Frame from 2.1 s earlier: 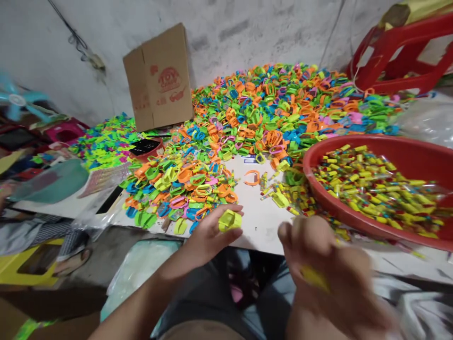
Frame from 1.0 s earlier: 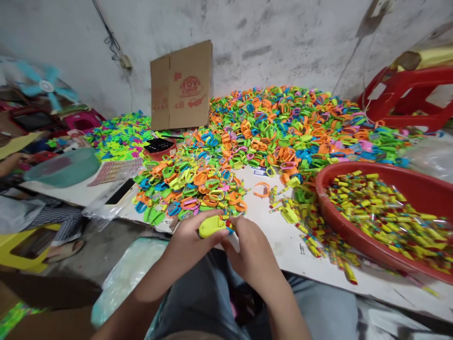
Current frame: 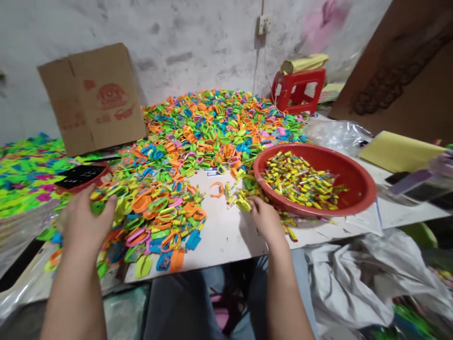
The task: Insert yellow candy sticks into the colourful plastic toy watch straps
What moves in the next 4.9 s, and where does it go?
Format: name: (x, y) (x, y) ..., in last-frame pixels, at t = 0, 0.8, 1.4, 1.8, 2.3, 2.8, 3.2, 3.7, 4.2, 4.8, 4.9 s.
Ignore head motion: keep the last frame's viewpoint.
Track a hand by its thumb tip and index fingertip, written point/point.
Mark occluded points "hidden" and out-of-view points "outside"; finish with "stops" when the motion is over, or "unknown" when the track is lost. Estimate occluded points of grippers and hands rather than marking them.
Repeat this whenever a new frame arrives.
yellow toy watch strap: (243, 203) (235, 212) (197, 214) (185, 226) (185, 233) hidden hidden hidden hidden hidden hidden
yellow candy stick: hidden (248, 214) (216, 216) (201, 223) (200, 231) hidden hidden hidden hidden hidden hidden
yellow candy stick: hidden hidden hidden hidden hidden hidden (255, 222) (262, 221) (258, 207) (245, 204) (242, 206)
left hand: (125, 194)/(110, 183) (237, 213)/(237, 211) (211, 218)/(200, 204) (202, 232)/(186, 215) (195, 231)/(194, 224) (199, 233)/(200, 227) (209, 233)/(210, 223) (226, 189)/(227, 182) (243, 184)/(246, 182) (235, 208)/(227, 196) (228, 215)/(219, 203)
right hand: (251, 204)/(246, 199) (251, 215)/(249, 214) (217, 216)/(212, 213) (206, 226)/(202, 224) (199, 234)/(201, 232) (264, 226)/(266, 231) (257, 229)/(259, 233) (264, 219)/(267, 222) (254, 208)/(258, 205) (246, 208)/(242, 201) (241, 210)/(240, 203)

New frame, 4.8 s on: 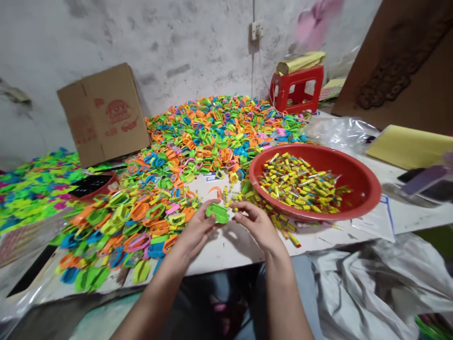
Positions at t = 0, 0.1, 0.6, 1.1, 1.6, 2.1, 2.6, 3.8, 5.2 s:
green toy watch strap: (218, 213) (210, 218) (178, 236) (172, 238) (174, 242) (182, 229) hidden hidden hidden
yellow candy stick: (234, 210) (229, 212) (191, 234) (183, 236) (189, 236) hidden hidden hidden hidden
green toy watch strap: hidden hidden hidden hidden hidden hidden hidden (225, 215) (185, 238)
yellow candy stick: hidden hidden hidden hidden hidden hidden (253, 227) (234, 209) (196, 233)
left hand: (220, 214)/(218, 201) (211, 221)/(208, 209) (192, 240)/(186, 220) (182, 241)/(179, 224) (183, 239)/(180, 220) (189, 230)/(188, 218) (198, 224)/(197, 214) (229, 218)/(224, 210) (194, 238)/(192, 220)
right hand: (233, 214)/(232, 206) (227, 216)/(228, 209) (199, 232)/(202, 226) (195, 235)/(189, 233) (189, 246)/(188, 236) (208, 228)/(212, 215) (252, 232)/(250, 233) (232, 214)/(233, 211) (197, 240)/(201, 243)

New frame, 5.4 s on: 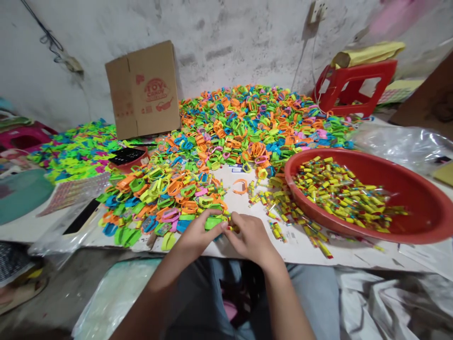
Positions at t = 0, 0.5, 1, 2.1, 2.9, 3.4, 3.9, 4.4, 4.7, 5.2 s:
yellow toy watch strap: (262, 174) (262, 174) (262, 174) (234, 217) (218, 216) (216, 220) hidden hidden hidden hidden
yellow candy stick: hidden (277, 229) (268, 220) (257, 213) (231, 214) (228, 225) hidden hidden hidden hidden
yellow candy stick: hidden hidden hidden hidden hidden hidden (276, 221) (276, 218) (274, 218) (270, 210)
left hand: (225, 221)/(222, 213) (208, 199)/(206, 190) (258, 183)/(257, 177) (248, 225)/(237, 208) (228, 216)/(222, 205) (225, 217)/(219, 208) (215, 198)/(214, 188) (231, 197)/(228, 194) (257, 185)/(255, 183) (275, 176)/(274, 173)
right hand: (225, 227)/(229, 228) (278, 227)/(274, 227) (268, 228)/(268, 224) (260, 212)/(263, 211) (238, 218)/(232, 217) (224, 229)/(225, 226) (268, 224)/(269, 227) (277, 226)/(277, 221) (273, 223)/(274, 221) (273, 214)/(273, 213)

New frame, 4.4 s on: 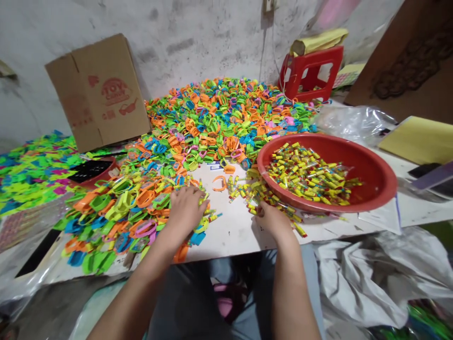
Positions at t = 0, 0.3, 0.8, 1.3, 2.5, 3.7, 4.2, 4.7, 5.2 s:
yellow toy watch strap: hidden hidden hidden (243, 187) (181, 224) (180, 237) (184, 205) hidden hidden
yellow candy stick: (255, 211) (253, 211) (248, 204) (257, 190) (199, 217) (196, 231) hidden hidden hidden
orange toy watch strap: (219, 182) (219, 182) (219, 182) (219, 182) (219, 182) (219, 182) (219, 182) (219, 182) (225, 190)
yellow candy stick: hidden hidden hidden hidden hidden hidden hidden (249, 209) (250, 199)
left hand: (207, 198)/(205, 196) (233, 181)/(233, 180) (250, 169)/(249, 167) (245, 188)/(243, 182) (188, 224)/(190, 205) (191, 236)/(192, 219) (190, 205)/(187, 195) (207, 197)/(202, 186) (231, 190)/(226, 186)
right hand: (256, 218)/(257, 213) (253, 216)/(254, 214) (251, 207)/(251, 206) (256, 190)/(254, 188) (208, 218)/(203, 215) (194, 240)/(202, 238) (234, 206)/(236, 198) (252, 210)/(252, 209) (249, 200)/(245, 193)

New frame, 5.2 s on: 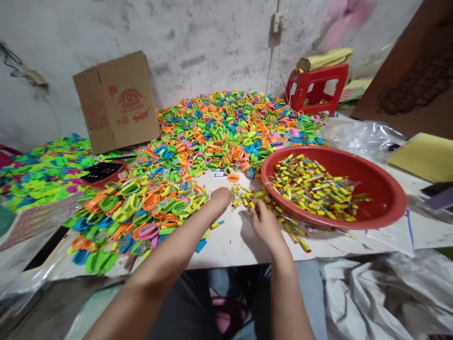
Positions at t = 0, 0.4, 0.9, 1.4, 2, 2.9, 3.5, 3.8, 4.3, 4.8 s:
orange toy watch strap: (227, 198) (233, 206) (224, 221) (216, 238) (204, 242) (198, 253) (201, 253) (202, 248) (197, 239) (193, 237)
yellow candy stick: (253, 208) (245, 201) (242, 213) (238, 230) (221, 232) (213, 239) (210, 238) (213, 241) (207, 239) (202, 242)
left hand: (234, 198)/(230, 194) (223, 216)/(229, 216) (201, 225)/(201, 213) (204, 236)/(206, 237) (195, 246)/(185, 249) (198, 246)/(199, 247) (197, 251)/(199, 254) (197, 245)/(195, 253) (190, 241)/(197, 244) (187, 237)/(191, 245)
right hand: (252, 209)/(248, 202) (247, 199)/(240, 203) (232, 208)/(233, 220) (221, 230)/(228, 240) (206, 240)/(217, 243) (194, 247)/(202, 246) (194, 246)/(202, 245) (197, 244)/(202, 251) (189, 239)/(194, 246) (183, 241)/(188, 247)

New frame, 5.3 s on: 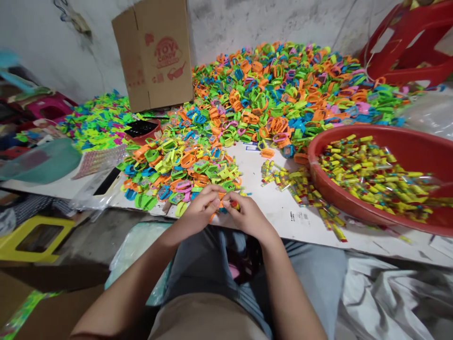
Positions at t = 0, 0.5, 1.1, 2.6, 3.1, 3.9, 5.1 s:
orange toy watch strap: (218, 205) (211, 211) (208, 213) (207, 229) (203, 228) (206, 212) (189, 208)
yellow candy stick: (234, 205) (228, 209) (228, 211) (222, 234) (219, 236) hidden (210, 208)
left hand: (223, 198)/(224, 209) (217, 201)/(212, 215) (214, 204)/(216, 214) (211, 217)/(215, 229) (206, 215)/(213, 226) (208, 216)/(202, 213) (196, 210)/(192, 200)
right hand: (222, 203)/(221, 208) (211, 206)/(214, 214) (212, 208)/(213, 216) (220, 222)/(211, 216) (215, 224)/(208, 217) (214, 218)/(218, 196) (206, 211)/(204, 206)

